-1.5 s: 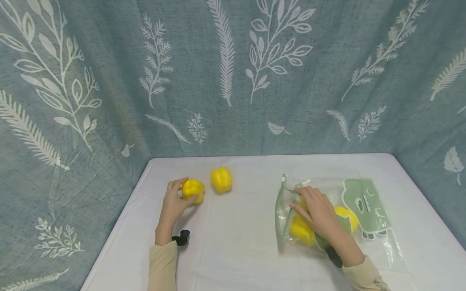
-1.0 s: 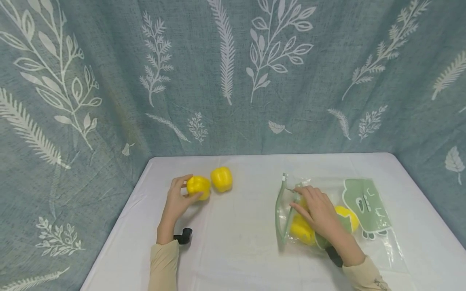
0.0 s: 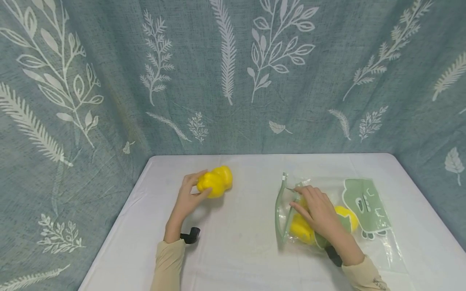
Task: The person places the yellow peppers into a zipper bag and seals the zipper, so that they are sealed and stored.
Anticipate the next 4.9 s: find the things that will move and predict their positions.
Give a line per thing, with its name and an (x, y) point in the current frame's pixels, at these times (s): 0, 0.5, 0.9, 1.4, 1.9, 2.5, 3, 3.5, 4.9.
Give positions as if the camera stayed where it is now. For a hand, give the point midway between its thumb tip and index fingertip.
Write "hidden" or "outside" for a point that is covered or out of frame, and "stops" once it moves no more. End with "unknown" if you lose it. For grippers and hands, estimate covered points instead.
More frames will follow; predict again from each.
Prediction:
yellow bell pepper: (211, 185) (221, 187) (228, 190) (236, 195) (248, 200) (261, 205) (269, 208) (274, 208) (280, 203)
left hand: (202, 178) (209, 182) (214, 185) (224, 189) (235, 194) (247, 199) (256, 203) (261, 202) (267, 198)

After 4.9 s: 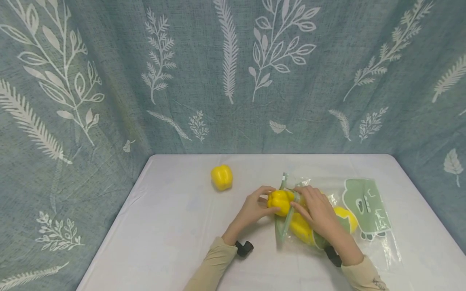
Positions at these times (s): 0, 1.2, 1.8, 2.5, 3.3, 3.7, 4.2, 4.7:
yellow bell pepper: (280, 203) (284, 202) (288, 204) (292, 205) (295, 206) stops
left hand: (268, 198) (265, 198) (268, 200) (272, 204) (275, 206) (276, 207) (276, 207) (266, 201)

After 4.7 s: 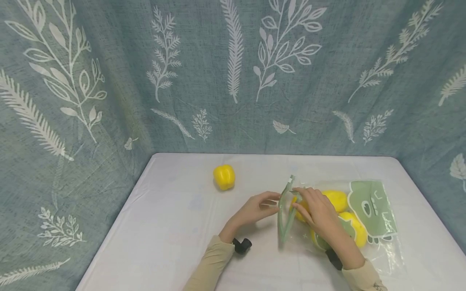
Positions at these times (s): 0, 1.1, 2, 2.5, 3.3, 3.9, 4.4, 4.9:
yellow bell pepper: (224, 177) (224, 177) (224, 177) (225, 177) (223, 176) (224, 178) (226, 182) (231, 186)
left hand: (269, 201) (244, 182) (222, 170) (218, 168) (215, 167) (216, 170) (219, 175) (224, 179)

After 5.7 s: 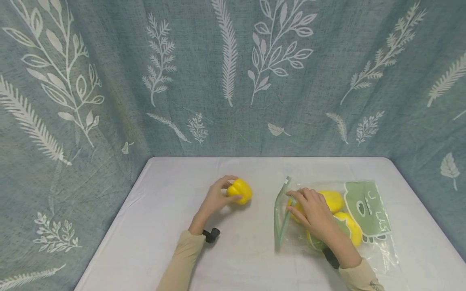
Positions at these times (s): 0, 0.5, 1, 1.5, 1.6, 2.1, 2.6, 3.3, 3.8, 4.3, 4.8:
yellow bell pepper: (239, 192) (247, 196) (255, 202) (264, 207) (266, 208) (273, 214) (277, 217) (280, 221) (283, 224) (284, 224) (289, 227)
left hand: (231, 186) (238, 190) (246, 195) (255, 200) (256, 201) (264, 206) (267, 209) (263, 213) (265, 217) (263, 216) (267, 221)

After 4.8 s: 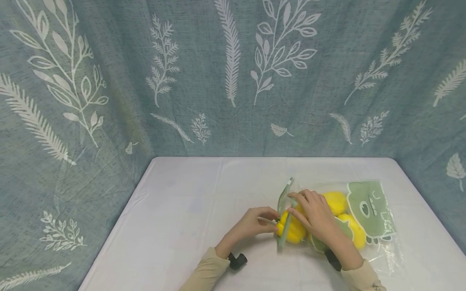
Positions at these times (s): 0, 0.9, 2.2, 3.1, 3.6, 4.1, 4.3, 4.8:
yellow bell pepper: (291, 228) (294, 231) (300, 236) (307, 239) stops
left hand: (269, 221) (271, 220) (278, 230) stops

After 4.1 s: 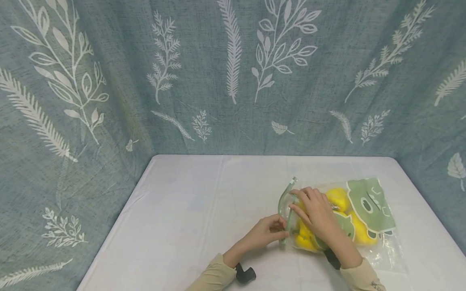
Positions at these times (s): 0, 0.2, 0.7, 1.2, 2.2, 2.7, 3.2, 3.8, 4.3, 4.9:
right hand: (279, 197) (279, 197) (278, 198) (277, 198) (281, 192) (284, 186) (282, 175) (283, 172) stops

